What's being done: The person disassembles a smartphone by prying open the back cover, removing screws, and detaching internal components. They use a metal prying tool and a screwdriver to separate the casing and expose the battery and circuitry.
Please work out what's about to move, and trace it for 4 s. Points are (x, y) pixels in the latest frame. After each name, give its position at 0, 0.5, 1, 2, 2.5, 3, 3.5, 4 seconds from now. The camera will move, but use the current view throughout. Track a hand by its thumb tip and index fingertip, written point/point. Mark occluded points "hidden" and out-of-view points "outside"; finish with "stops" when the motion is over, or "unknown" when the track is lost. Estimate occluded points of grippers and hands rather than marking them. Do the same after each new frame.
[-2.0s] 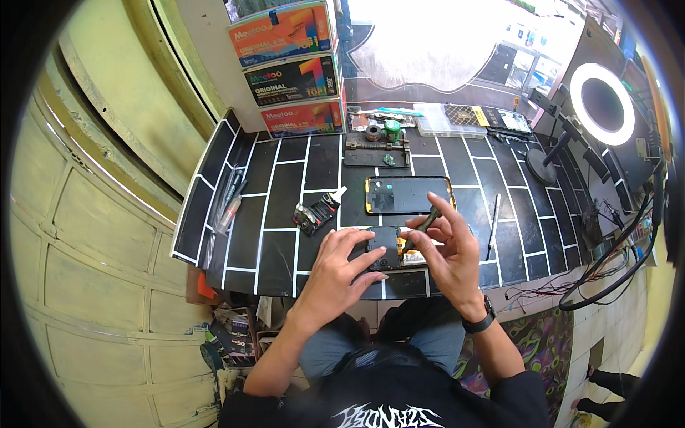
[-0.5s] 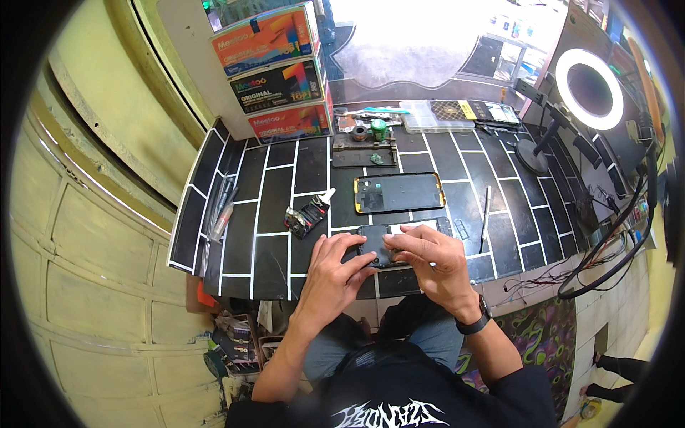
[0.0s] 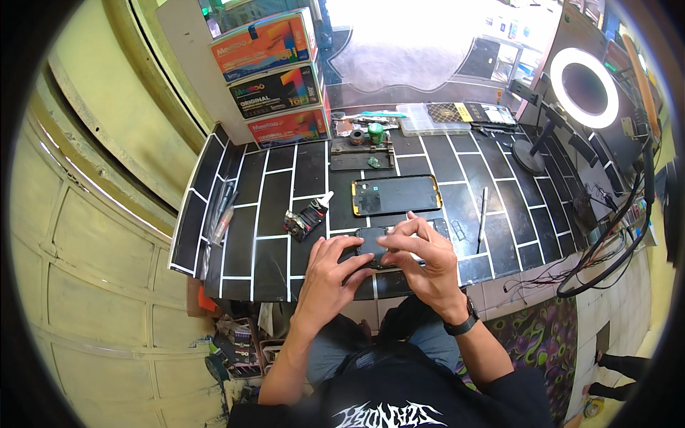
dark green precision screwdriver: (404, 252) (395, 247) (393, 246) (438, 236) (448, 237) (449, 237) (441, 239) (395, 241)
left hand: (370, 273)/(371, 256) (371, 273)/(370, 257) (373, 274)/(371, 255) (378, 269)/(385, 259) (374, 266)/(381, 255) (378, 194)/(377, 192) (369, 251)/(371, 234) (372, 272)/(378, 250)
right hand: (399, 249)/(379, 230) (391, 244)/(382, 225) (396, 245)/(382, 222) (451, 229)/(459, 204) (458, 231)/(467, 208) (458, 231)/(468, 208) (452, 230)/(461, 206) (399, 233)/(400, 204)

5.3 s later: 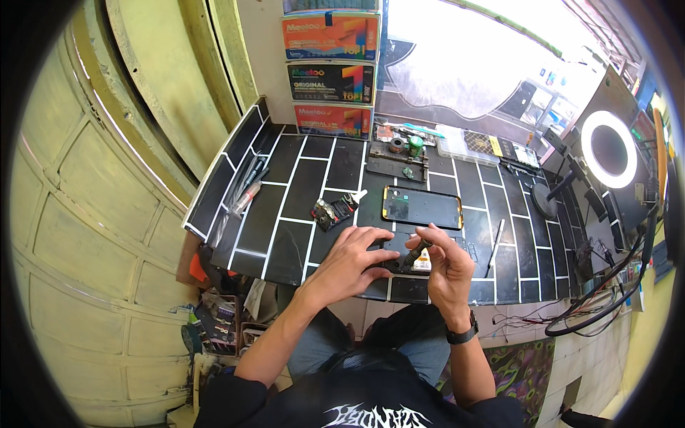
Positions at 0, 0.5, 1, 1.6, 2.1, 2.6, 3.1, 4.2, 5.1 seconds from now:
opened smartphone with exposed battery: (418, 257) (417, 258) (418, 255) (421, 253) (418, 255) (419, 255) (419, 255) (420, 254) (400, 276)
dark green precision screwdriver: (415, 251) (415, 253) (419, 249) (458, 245) (475, 256) (474, 255) (482, 252) (497, 224) (497, 224)
left hand: (387, 276)/(398, 255) (388, 276)/(397, 257) (385, 276)/(396, 256) (391, 272)/(394, 266) (378, 265)/(393, 259) (392, 219)/(396, 217) (410, 208)/(405, 201) (360, 245)/(361, 239) (365, 244)/(414, 236)
right hand: (416, 250)/(415, 231) (415, 249)/(412, 227) (412, 251)/(415, 225) (458, 239)/(466, 216) (472, 249)/(478, 230) (473, 249)/(480, 230) (485, 245)/(492, 227) (427, 284)/(419, 237) (415, 276)/(426, 258)

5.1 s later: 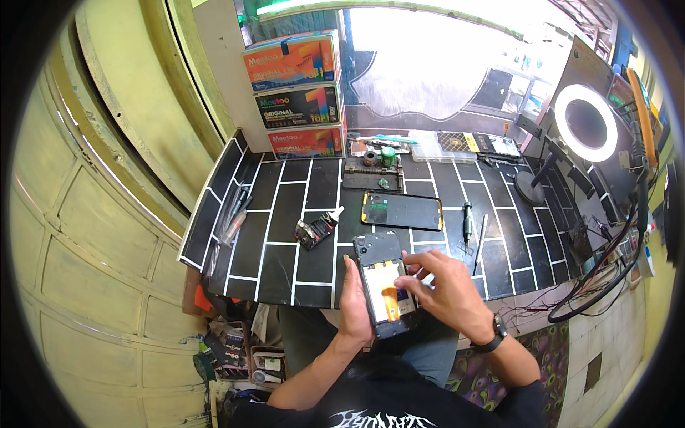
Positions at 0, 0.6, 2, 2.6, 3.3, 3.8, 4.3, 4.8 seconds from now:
opened smartphone with exposed battery: (384, 285) (387, 310) (390, 314) (381, 313) (386, 300) (390, 302) stops
black plastic motherboard cover: (378, 248) (390, 270) (393, 273) (457, 232) (461, 236) stops
left hand: (345, 258)/(393, 245) (355, 265)/(410, 283) (363, 268)/(413, 283) (344, 277)/(400, 276) (351, 276)/(400, 269) (359, 280)/(399, 269) (358, 277)/(404, 268) (361, 283)/(397, 272)
right hand: (398, 282)/(407, 264) (411, 295)/(404, 263) (403, 285)/(404, 263) (463, 215)/(467, 216) (412, 284)/(417, 273) (411, 288)/(413, 275) (415, 282)/(420, 272) (405, 291)/(409, 277)

